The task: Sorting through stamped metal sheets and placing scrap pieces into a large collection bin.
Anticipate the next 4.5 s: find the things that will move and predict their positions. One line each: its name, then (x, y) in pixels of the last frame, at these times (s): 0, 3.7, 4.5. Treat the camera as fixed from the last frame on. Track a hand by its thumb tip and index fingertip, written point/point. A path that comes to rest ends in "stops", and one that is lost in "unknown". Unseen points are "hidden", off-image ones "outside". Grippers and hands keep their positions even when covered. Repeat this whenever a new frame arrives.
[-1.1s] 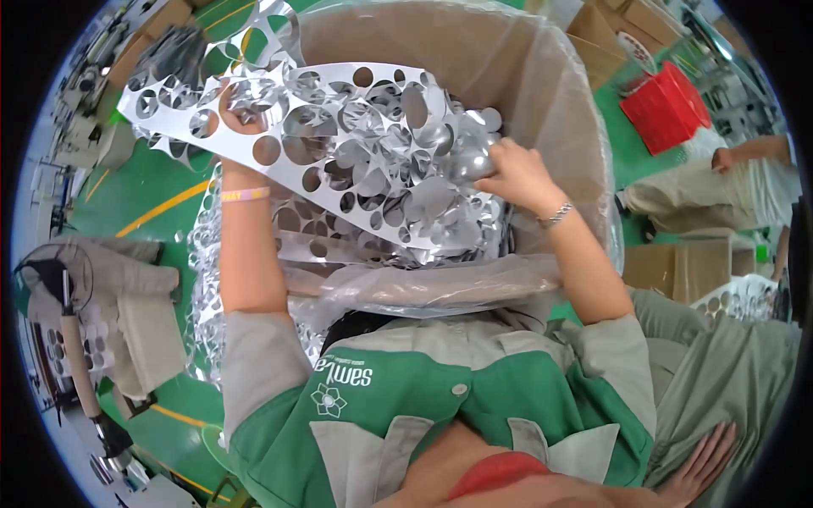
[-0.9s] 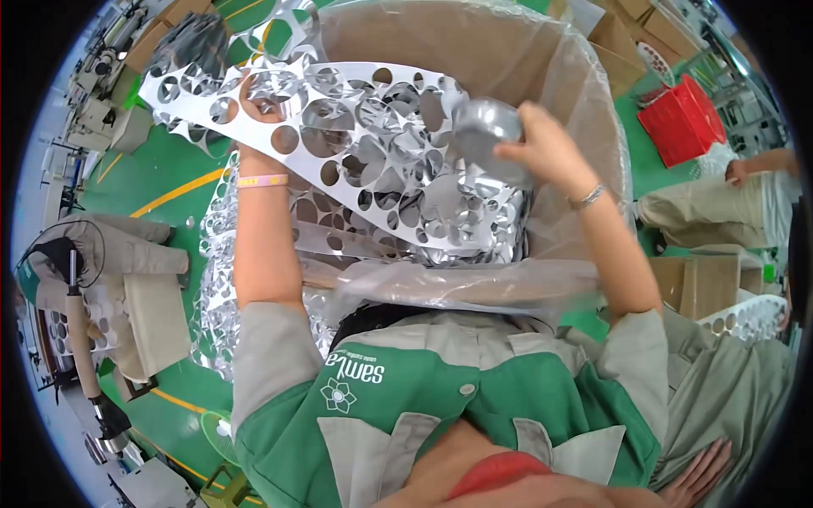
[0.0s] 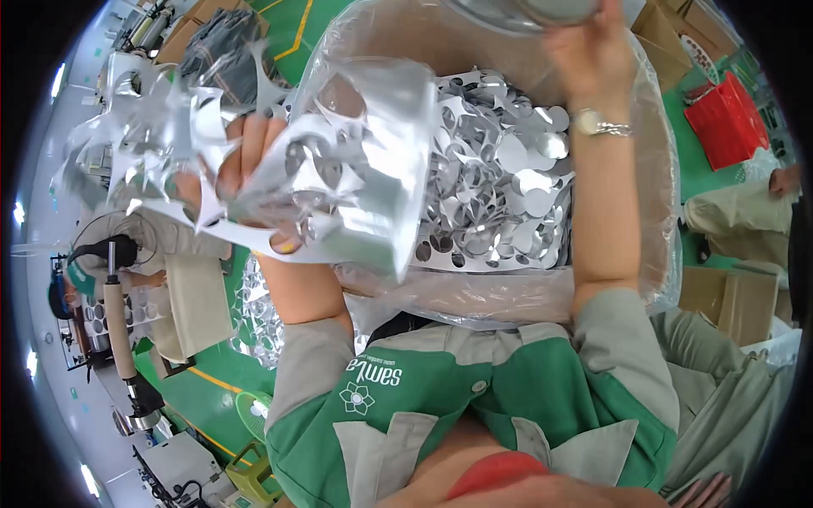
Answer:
round steel bowl: (523, 10) (588, 230) hidden
bunch of perforated silver scrap sheets: (260, 165) (396, 163) (396, 163)
left hand: (184, 179)/(223, 196) (589, 169)/(590, 150) (550, 184)/(554, 152)
right hand: (541, 57)/(536, 58) (690, 349)/(682, 324) (533, 193)/(531, 190)

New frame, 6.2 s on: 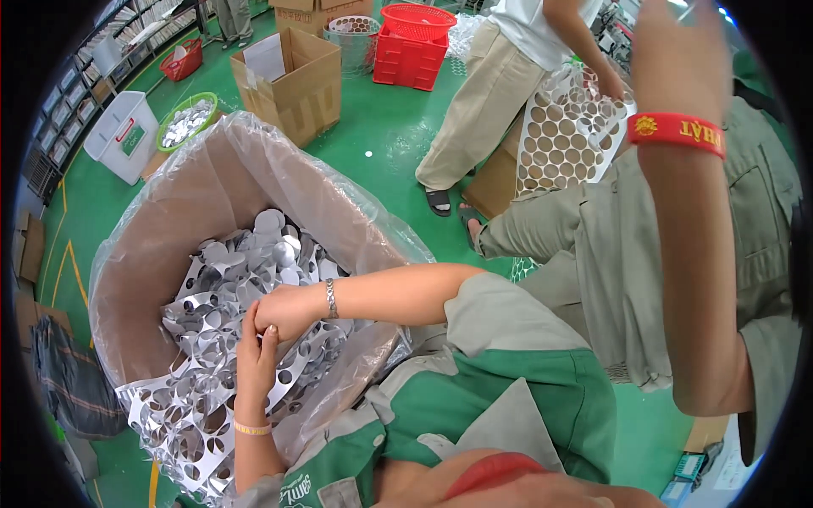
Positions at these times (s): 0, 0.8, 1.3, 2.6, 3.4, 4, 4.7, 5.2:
right hand: (275, 341)/(274, 337) (327, 344)/(321, 344) (665, 350)/(662, 322) (648, 340)/(644, 328) (636, 322)/(633, 307) (271, 343)/(266, 342) (275, 346)/(274, 341) (279, 347)/(274, 343)

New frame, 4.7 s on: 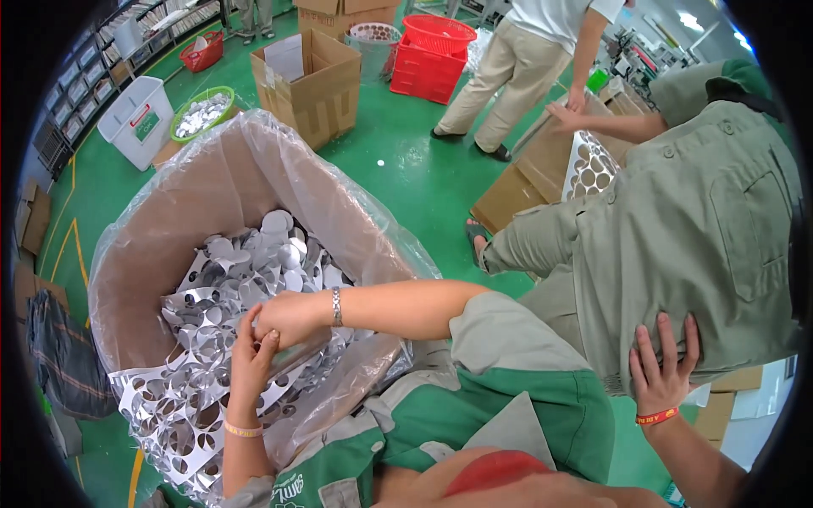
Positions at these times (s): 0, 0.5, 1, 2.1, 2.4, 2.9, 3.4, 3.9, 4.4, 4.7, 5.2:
round steel bowl: (295, 352) (293, 349) (293, 345) (297, 346) (300, 346) (301, 349) (300, 349) (301, 360) (282, 342) (293, 343) (283, 327)
left hand: (274, 332)/(264, 310) (276, 332)/(264, 307) (274, 329)/(265, 309) (283, 333)/(263, 299) (289, 338)/(269, 302) (290, 339)/(273, 305) (298, 341)/(292, 317) (295, 341)/(294, 332) (258, 321)/(258, 319) (269, 323)/(261, 299) (261, 330)/(261, 316)
right hand: (275, 348)/(274, 343) (278, 350)/(274, 345) (276, 347)/(276, 342) (474, 142)/(486, 123) (576, 180)/(581, 179) (579, 197)/(569, 182) (268, 307)/(268, 298) (260, 330)/(272, 327) (261, 314)/(277, 313) (262, 317)/(280, 312) (371, 107)/(360, 94)

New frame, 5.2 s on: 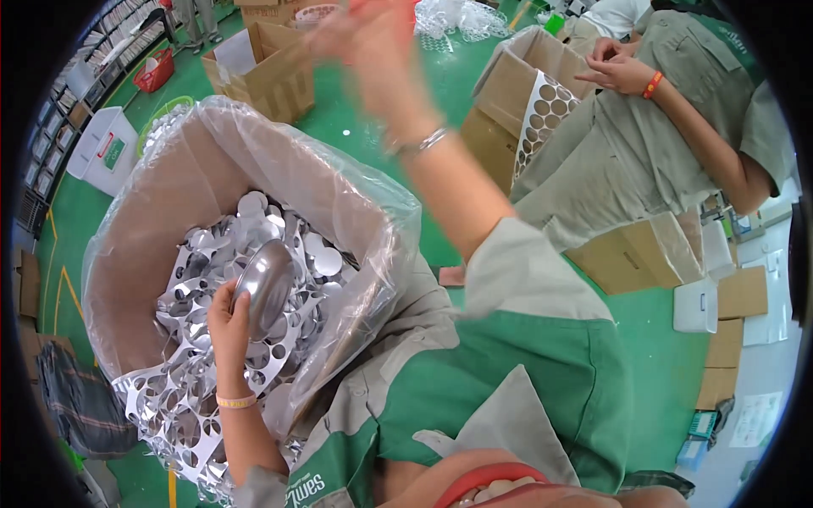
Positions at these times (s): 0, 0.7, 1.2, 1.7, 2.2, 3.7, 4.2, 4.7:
round steel bowl: (264, 288) (276, 302) (265, 302) (230, 262) (225, 258) (243, 289) (266, 164) (238, 177)
left hand: (243, 295)/(242, 282) (259, 294)/(250, 279) (256, 298)/(241, 275) (251, 294)/(247, 293) (264, 307)/(254, 277) (274, 305)/(253, 277) (338, 334)/(335, 320) (338, 332)/(329, 314)
right hand: (302, 37)/(292, 31) (249, 292)/(251, 285) (253, 295)/(265, 278) (247, 234)/(254, 207) (244, 228)/(240, 207) (246, 246)/(229, 226) (252, 170)/(240, 170) (250, 160)/(241, 167)

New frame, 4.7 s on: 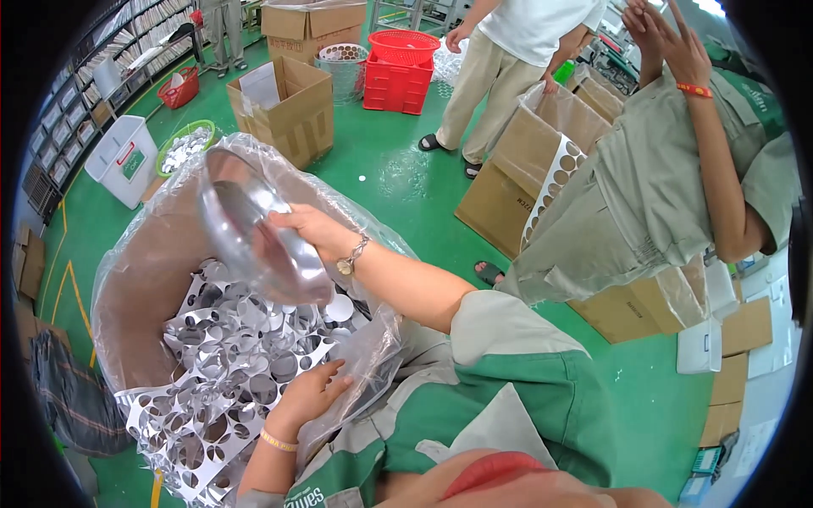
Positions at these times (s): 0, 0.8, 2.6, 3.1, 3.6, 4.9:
round steel bowl: (260, 229) (237, 270) (256, 260) (256, 269) (254, 274) (252, 276)
bunch of perforated silver scrap sheets: (194, 425) (194, 425) (156, 446) (155, 464) stops
left hand: (349, 382)/(340, 363) (347, 380)/(336, 361) (188, 393)/(154, 375) (195, 408)/(178, 406) stops
right hand: (273, 213)/(263, 219) (267, 224)/(262, 234) (278, 236)/(276, 242) (256, 259)/(257, 258) (254, 264)/(257, 263) (255, 264)/(257, 265)

